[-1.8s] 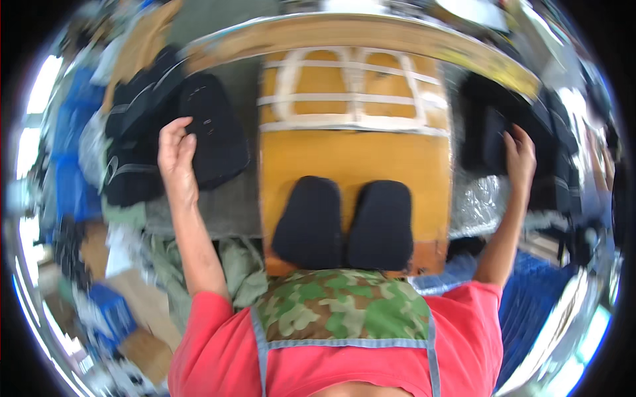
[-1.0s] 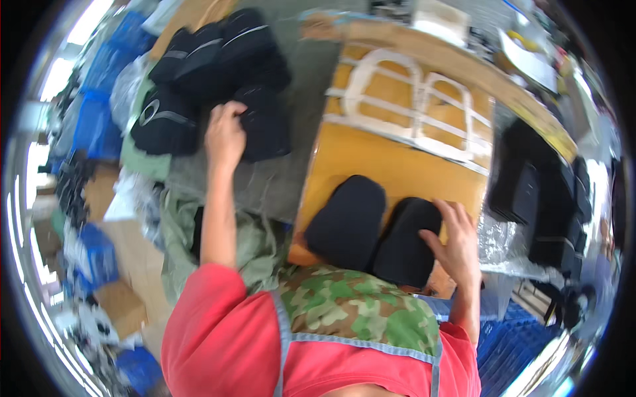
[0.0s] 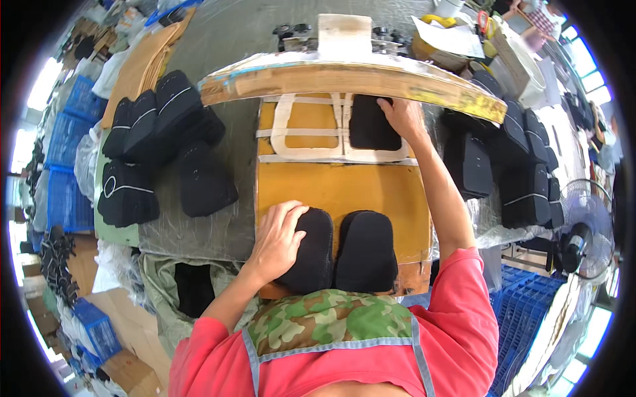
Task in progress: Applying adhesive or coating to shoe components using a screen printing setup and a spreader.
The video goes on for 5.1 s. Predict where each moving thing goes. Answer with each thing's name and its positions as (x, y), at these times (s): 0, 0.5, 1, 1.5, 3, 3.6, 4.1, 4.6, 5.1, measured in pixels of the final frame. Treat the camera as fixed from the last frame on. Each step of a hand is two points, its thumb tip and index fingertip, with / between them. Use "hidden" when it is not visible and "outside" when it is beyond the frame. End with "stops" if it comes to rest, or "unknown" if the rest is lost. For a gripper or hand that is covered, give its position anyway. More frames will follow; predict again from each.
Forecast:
wooden screen printing frame: (350, 75) (350, 75) (350, 75) (350, 75) (350, 75) (350, 75) (349, 77) (328, 120) (324, 116)
flat spreader squeegee: (345, 35) (345, 35) (345, 35) (345, 35) (345, 35) (345, 35) (345, 35) (345, 35) (347, 136)
black fabric shoe piece: (308, 250) (306, 249) (298, 152) (314, 123) (313, 121) (308, 119) (312, 119) hidden hidden
left hand: (299, 235)/(304, 208) (294, 236)/(302, 227) (283, 133)/(288, 117) (323, 122)/(309, 94) (323, 117)/(315, 92) (333, 141)/(331, 108) (191, 101)/(195, 76) (259, 180)/(261, 173) (261, 179)/(262, 175)
right hand: (379, 100)/(381, 89) (355, 122)/(364, 95) (351, 125)/(365, 94) (346, 138)/(365, 98) (351, 136)/(366, 99) (350, 141)/(366, 100) (363, 131)/(367, 107) (396, 142)/(385, 124) (368, 127)/(362, 118)

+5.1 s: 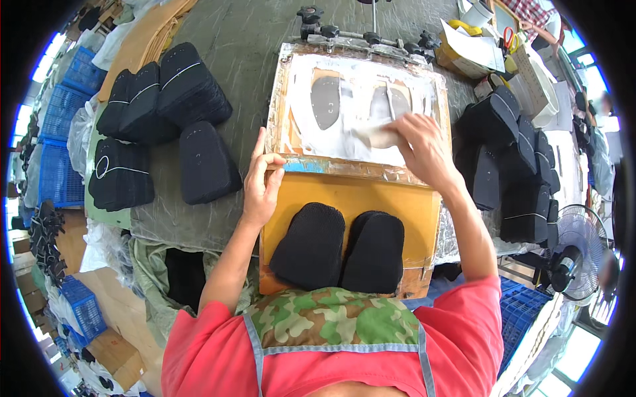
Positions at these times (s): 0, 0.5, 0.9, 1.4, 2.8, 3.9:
wooden screen printing frame: (360, 112) (357, 113) (360, 111) (367, 115) (392, 66) (392, 66)
flat spreader squeegee: (378, 136) (380, 134) (338, 75) (384, 60) (385, 27) (385, 27)
black fabric shoe piece: hidden hidden hidden hidden (335, 110) (211, 156)
left hand: (278, 167)/(279, 163) (280, 166)/(282, 162) (287, 164)/(289, 158) (282, 165)/(285, 158) (313, 103)/(313, 96) (197, 164)/(197, 149)
right hand: (397, 129)/(393, 119) (402, 146)/(397, 134) (355, 74)/(351, 69) (404, 51)/(403, 36) (505, 186)/(511, 174) (419, 232)/(426, 199)

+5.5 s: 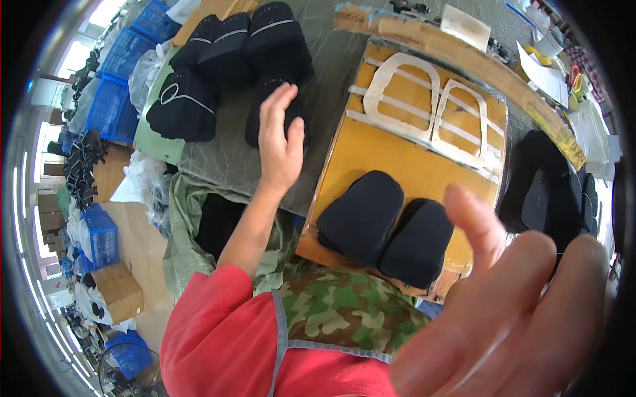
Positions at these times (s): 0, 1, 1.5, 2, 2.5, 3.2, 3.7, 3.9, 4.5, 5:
wooden screen printing frame: (467, 58) (467, 58) (467, 58) (467, 58) (467, 58) (467, 58) (467, 58) (467, 58) (467, 58) (486, 70)
black fabric shoe piece: (417, 243) (417, 243) (469, 133) (459, 122) (457, 121) (456, 124) (458, 121) (459, 122) (458, 124) (474, 123)
black fabric shoe piece: (362, 216) (362, 216) (362, 216) (373, 223) (409, 103) (414, 103) (415, 100) (415, 99) (418, 101) (425, 96)
left hand: (298, 119)/(296, 91) (370, 200)/(384, 165) (372, 204)/(383, 186) (376, 195)/(398, 181) (409, 82)/(420, 76) (423, 106)/(436, 87) (421, 111)/(416, 78) (425, 121)/(422, 83) (418, 103)/(427, 85) (332, 22)/(353, 3)
right hand: (436, 393)/(429, 307) (443, 230)/(462, 207) (487, 119)/(491, 112) (448, 123)/(465, 99) (438, 130)/(461, 97) (436, 127)/(453, 96) (445, 124)/(464, 101) (440, 128)/(465, 101) (452, 122)/(466, 104) (493, 178)/(496, 159)

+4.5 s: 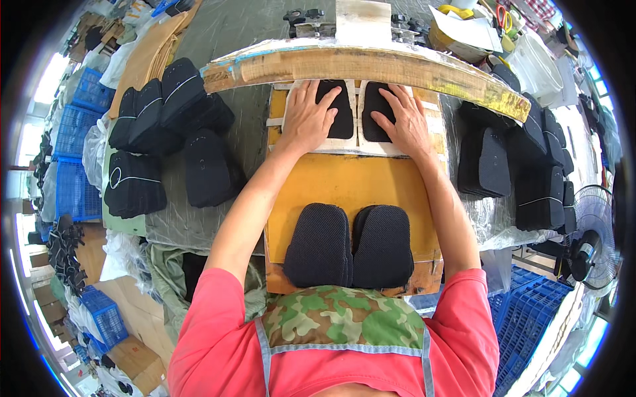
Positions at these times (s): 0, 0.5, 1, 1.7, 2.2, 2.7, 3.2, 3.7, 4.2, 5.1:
wooden screen printing frame: (366, 64) (356, 62) (352, 103) (342, 104) (347, 108) (358, 101) (369, 62) stops
flat spreader squeegee: (363, 23) (363, 23) (363, 47) (338, 120) (384, 132) (381, 30) stops
black fabric shoe piece: (382, 113) (386, 112) hidden hidden hidden hidden (389, 112) (473, 150) (493, 161) (493, 161)
black fabric shoe piece: (329, 110) (323, 109) (323, 109) (323, 109) (323, 109) (323, 109) (323, 109) (327, 109) (221, 151) (212, 169)
left hand: (334, 110)/(336, 88) (199, 88)/(220, 52) (282, 160)/(281, 154) (278, 164)/(277, 158) (274, 163)/(273, 159) (249, 145)/(255, 134) (222, 97)/(226, 75) (301, 103)/(300, 96) (201, 159)/(197, 143) (198, 176)/(198, 161)
right hand: (374, 114)/(384, 90) (424, 159)/(422, 139) (372, 46)/(369, 25) (360, 117)/(348, 111) (410, 130)/(398, 119) (419, 28)/(406, 9) (406, 106)/(408, 96) (488, 145)/(493, 129) (504, 152)/(509, 139) (395, 250)/(395, 220)

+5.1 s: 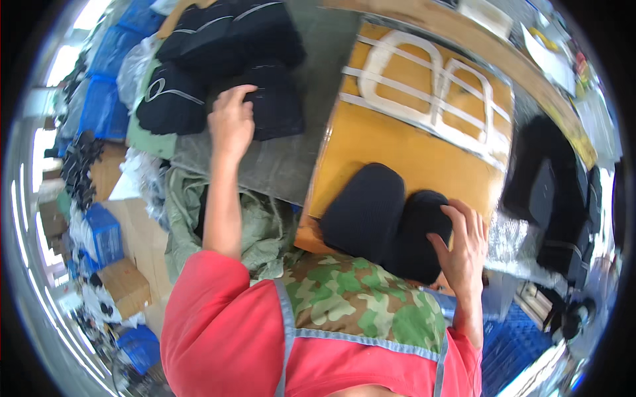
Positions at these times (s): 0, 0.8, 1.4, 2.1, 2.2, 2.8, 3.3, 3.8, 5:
wooden screen printing frame: (482, 40) (482, 40) (482, 40) (482, 40) (482, 40) (482, 40) (482, 40) (473, 42) (433, 82)
flat spreader squeegee: (485, 15) (485, 15) (485, 15) (485, 15) (485, 15) (485, 15) (485, 15) (485, 15) (467, 86)
black fabric shoe piece: (419, 236) (456, 103) (455, 97) (451, 96) (453, 99) (454, 97) (457, 98) (473, 100) hidden
black fabric shoe piece: (364, 211) (364, 211) (365, 213) (403, 74) (404, 76) (409, 76) (412, 75) (421, 73) (421, 73)
left hand: (248, 104)/(252, 89) (357, 199)/(376, 175) (355, 199)/(369, 183) (392, 53)/(396, 40) (401, 62)/(403, 43) (418, 79)/(418, 50) (415, 84)/(421, 60) outside (347, 114)/(346, 107)
right hand: (435, 238)/(447, 208) (454, 93)/(466, 75) (447, 92)/(451, 68) (430, 104)/(452, 67) (436, 99)/(453, 67) (448, 94)/(460, 72) (448, 108)/(467, 83) (486, 172)/(491, 151) (479, 97)/(478, 87)

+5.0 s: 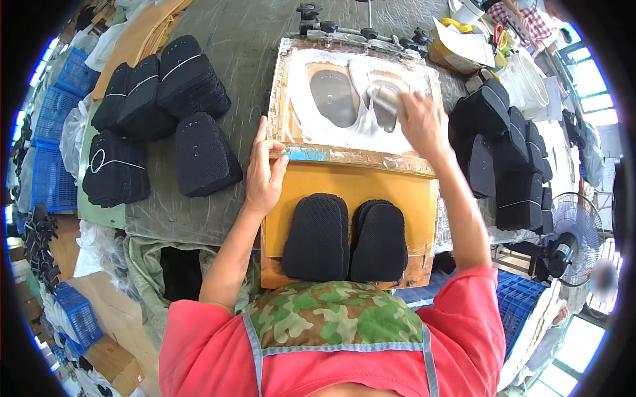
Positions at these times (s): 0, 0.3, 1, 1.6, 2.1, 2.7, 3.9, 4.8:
wooden screen printing frame: (356, 103) (357, 100) (363, 104) (382, 59) stops
flat spreader squeegee: (388, 101) (329, 62) (390, 52) (398, 33) stops
black fabric shoe piece: hidden hidden hidden (388, 114) (460, 156) (481, 166) stops
black fabric shoe piece: (341, 103) (341, 103) (341, 103) (341, 103) (333, 105) (179, 149) (207, 154) (207, 154)
black fabric shoe piece: (379, 241) (379, 241) (379, 241) (379, 241) (379, 241) (379, 241) (375, 251) (380, 113)
black fabric shoe piece: (315, 237) (315, 237) (315, 237) (315, 237) (315, 237) (315, 237) (315, 237) (313, 224)
left hand: (282, 155)/(279, 149) (285, 155)/(283, 147) (278, 148)/(279, 139) (244, 73)/(246, 56) (302, 97)/(302, 90) (155, 163)/(152, 150) (302, 234)/(310, 201) (294, 211)/(306, 196)
right hand: (401, 107)/(399, 97) (343, 68)/(347, 66) (416, 39)/(411, 28) (406, 115)/(406, 105) (472, 152)/(478, 138) (489, 163)/(503, 153) (391, 239)/(392, 222) (370, 110)/(381, 86)

